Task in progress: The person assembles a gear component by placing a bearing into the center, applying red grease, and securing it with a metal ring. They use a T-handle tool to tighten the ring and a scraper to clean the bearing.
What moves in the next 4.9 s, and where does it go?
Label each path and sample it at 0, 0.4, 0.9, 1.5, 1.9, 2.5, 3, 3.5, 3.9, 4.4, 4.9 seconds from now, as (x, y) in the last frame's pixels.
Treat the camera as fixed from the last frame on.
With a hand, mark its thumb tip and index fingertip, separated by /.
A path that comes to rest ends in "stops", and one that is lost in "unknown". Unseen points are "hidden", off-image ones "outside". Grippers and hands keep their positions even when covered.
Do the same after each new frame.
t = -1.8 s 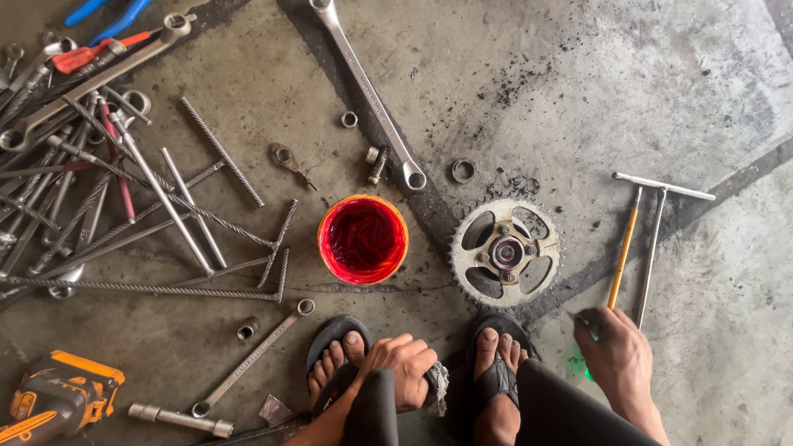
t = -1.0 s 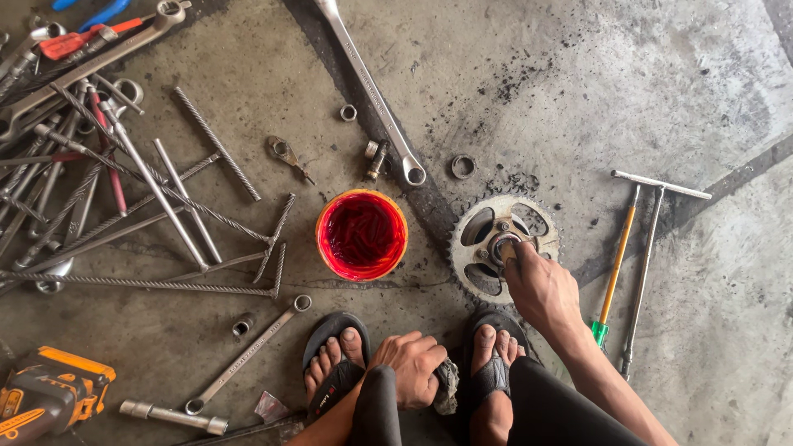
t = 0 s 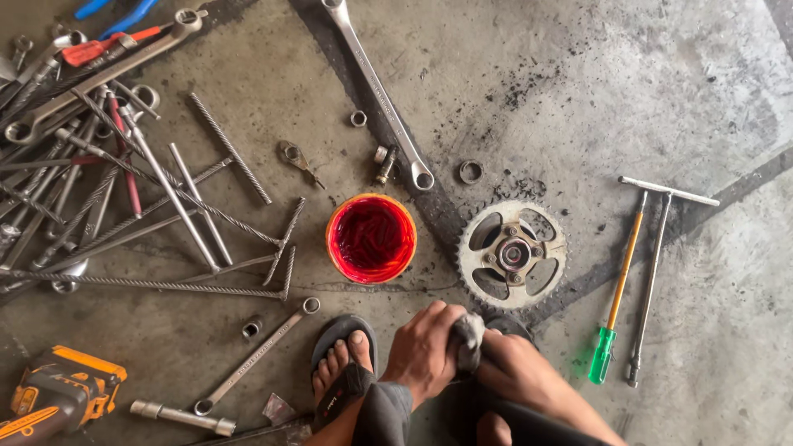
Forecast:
flat metal scraper blade: (555, 305) (588, 347) (550, 323) (548, 312) (572, 322) (584, 325) (576, 329) (562, 286) (558, 289) (548, 305) (564, 305)
dirty crumpled rag: (467, 341) (389, 369) (371, 355) stops
yellow tub of red grease: (370, 238) (370, 238) (391, 230) (191, 391) (191, 380) stops
small dark metal ring: (470, 171) (470, 171) (470, 171) (470, 171) (470, 171) (491, 206) (515, 243) (530, 268) (535, 277) (534, 273) (539, 291)
left hand: (460, 333)/(462, 307) (385, 353)/(390, 338) (430, 269)/(402, 167) (233, 389)/(130, 354) (336, 322)/(292, 280) (468, 177)/(476, 157) (518, 263)/(514, 227) (538, 293)/(532, 250) (524, 286)/(527, 255) (528, 299)/(534, 256) (528, 307)/(540, 277)
right hand: (479, 369)/(475, 357) (586, 349)/(596, 332) (538, 341)/(544, 298) (529, 317)/(540, 263) (556, 332)/(568, 312) (569, 339)/(601, 335) (576, 345)/(592, 339) (571, 300)/(569, 277) (568, 307)/(567, 273) (548, 325)/(554, 291) (554, 316)/(558, 283)

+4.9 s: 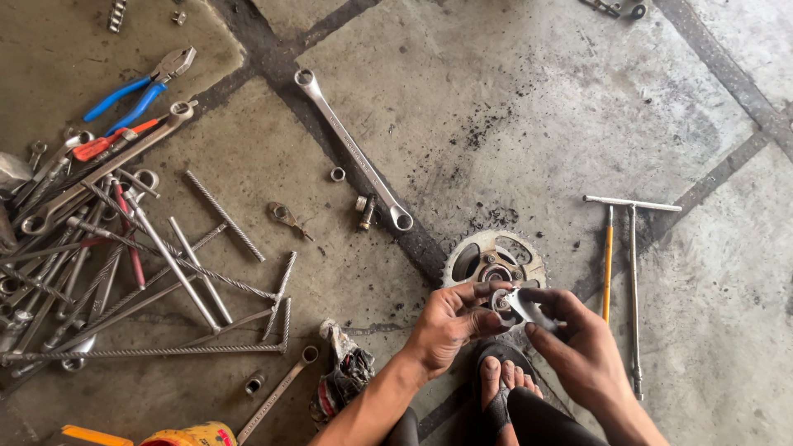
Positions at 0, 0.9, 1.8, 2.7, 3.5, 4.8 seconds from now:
flat metal scraper blade: (535, 315) (540, 330) (555, 323) (539, 325) (537, 324) (551, 323)
small dark metal ring: (506, 304) (503, 301) (499, 312) (501, 328) (489, 306) (493, 330)
left hand: (499, 320)/(506, 292) (491, 310)/(504, 286) (485, 293)/(514, 296) (483, 311)/(507, 325) (471, 295)/(498, 290) (474, 303)/(503, 324)
right hand: (528, 327)/(527, 296) (537, 350)/(535, 315) (552, 340)/(543, 305) (536, 342)/(523, 309) (535, 341)/(526, 308) (547, 341)/(535, 308)

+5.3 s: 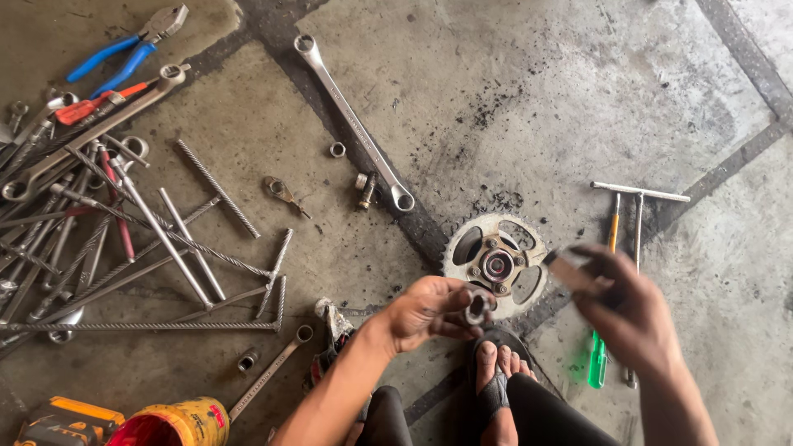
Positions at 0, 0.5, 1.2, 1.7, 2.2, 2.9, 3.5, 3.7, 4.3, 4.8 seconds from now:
flat metal scraper blade: (570, 274) (583, 256) (576, 299) (506, 323) (498, 329) (505, 332) (508, 329) (511, 339) (510, 342) (524, 324)
small dark metal ring: (477, 307) (458, 316) (452, 292) (479, 287) (487, 301) (492, 305) (494, 314) (492, 312) (491, 315) (502, 304)
left hand: (464, 293)/(488, 300) (459, 304)/(470, 304) (442, 281)/(463, 270) (473, 302)/(485, 270) (475, 317)/(494, 285) (485, 324)/(500, 287) (491, 336)/(497, 296) (494, 326)/(496, 295) (486, 319)/(500, 292) (494, 324)/(497, 283)
right hand: (576, 299)/(575, 253) (590, 270)/(598, 263) (585, 309)/(595, 309) (527, 343)/(526, 328) (513, 347)/(508, 331) (520, 350)/(513, 330) (526, 346)/(520, 327) (532, 350)/(529, 331) (532, 358)/(514, 349) (538, 343)/(534, 324)

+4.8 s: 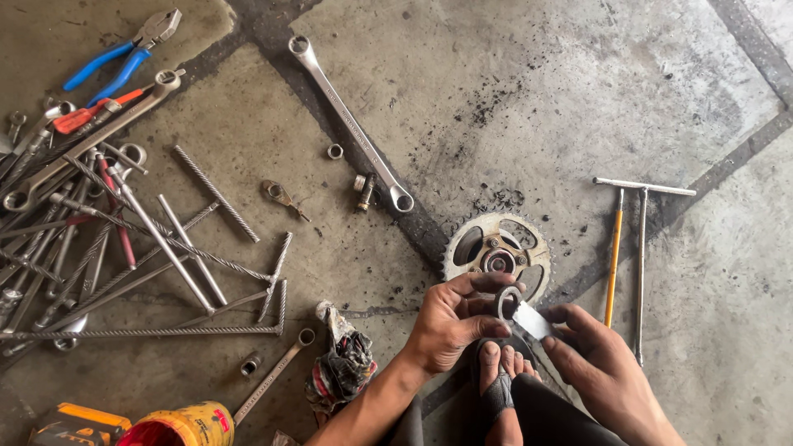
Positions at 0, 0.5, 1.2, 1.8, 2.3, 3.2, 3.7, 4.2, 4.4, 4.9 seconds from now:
flat metal scraper blade: (533, 322) (545, 318) (580, 325) (525, 312) (527, 298) (514, 285) (512, 282) (509, 285) (508, 294) (521, 323)
small dark metal ring: (509, 304) (505, 315) (466, 271) (485, 279) (497, 289) (495, 292) (492, 288) (487, 288) (486, 290) (497, 314)
left hand: (501, 324)/(505, 282) (496, 320)/(509, 301) (445, 267)/(469, 254) (462, 264)/(490, 256) (484, 282)/(504, 262) (486, 299)/(501, 269) (488, 305)/(498, 269) (482, 303)/(491, 269) (488, 305)/(493, 269) (483, 311)/(509, 287)
right hand: (547, 341)/(543, 321) (560, 335)/(558, 311) (588, 342)/(598, 326) (530, 333)/(529, 314) (534, 318)/(541, 291) (531, 308)/(523, 278) (529, 301)/(521, 273) (528, 304)/(515, 274) (522, 306)/(514, 286) (539, 333)/(521, 324)

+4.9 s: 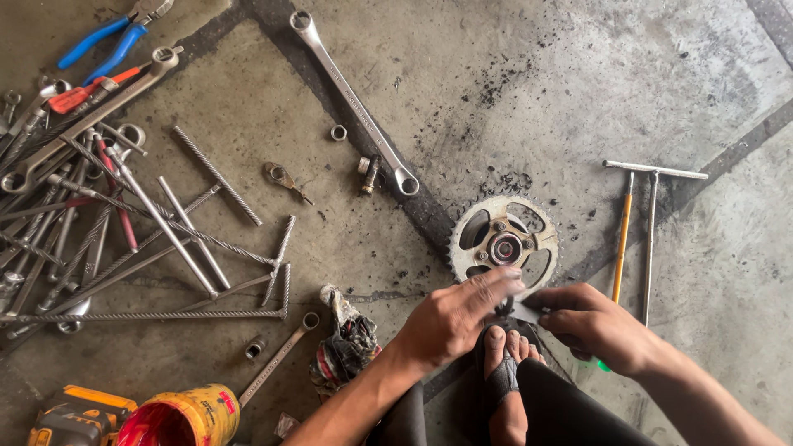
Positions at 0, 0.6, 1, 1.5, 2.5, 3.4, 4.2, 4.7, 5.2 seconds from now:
flat metal scraper blade: (527, 311) (544, 333) (533, 315) (534, 328) (544, 309) (548, 336) (792, 174) (672, 148) (644, 217)
small dark metal ring: (504, 304) (524, 314) (509, 303) (512, 319) (511, 303) hidden (441, 273) (440, 267) (432, 268)
left hand: (489, 301)/(518, 277) (525, 339)/(542, 312) (511, 320)/(522, 301) (512, 338)/(518, 299) (518, 327)/(512, 290) (525, 340)/(538, 319) (449, 285)/(437, 253) (446, 281)/(434, 246) (442, 281)/(429, 246)
right hand: (545, 322)/(526, 312) (564, 331)/(544, 329) (543, 321)/(523, 305) (550, 331)/(532, 335) (556, 325)/(531, 303) (565, 336)/(543, 331) (659, 222)/(679, 201) (676, 194)/(690, 171) (627, 230)/(635, 209)

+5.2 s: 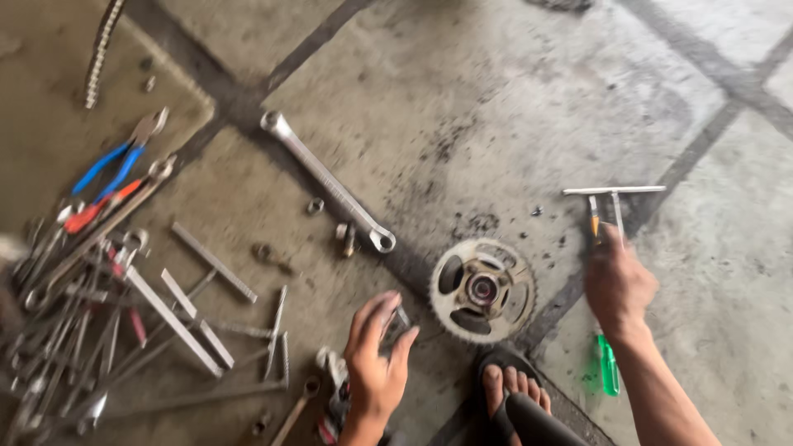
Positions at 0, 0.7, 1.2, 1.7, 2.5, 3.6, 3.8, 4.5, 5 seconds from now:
flat metal scraper blade: (607, 235) (591, 269) hidden hidden (551, 314) (546, 326) stops
dirty crumpled rag: (332, 399) (332, 399) (391, 376) (431, 379) (300, 340) (315, 345) stops
small dark metal ring: (400, 318) (381, 302) (381, 302) (381, 302) (381, 302) (489, 277) (486, 279) (480, 278) (480, 278)
silver T-handle socket wrench: (618, 221) (618, 221) (618, 221) (618, 221) (618, 221) (618, 221) (618, 221) (623, 236) (554, 349)
left hand: (413, 329)/(394, 299) (363, 374)/(331, 332) (385, 390)/(381, 362) (430, 359)/(422, 347) (367, 321)/(334, 294) (487, 294)/(477, 266) (488, 295)/(482, 265) (471, 287)/(416, 246) (469, 284)/(424, 254)
right hand: (598, 249)/(599, 229) (593, 289)/(586, 272) (412, 397)/(401, 392) (459, 397)/(454, 384) (565, 336)/(566, 329) (587, 308)/(590, 296) (613, 281)/(636, 263) (673, 280)/(676, 272) (603, 408)/(591, 380)

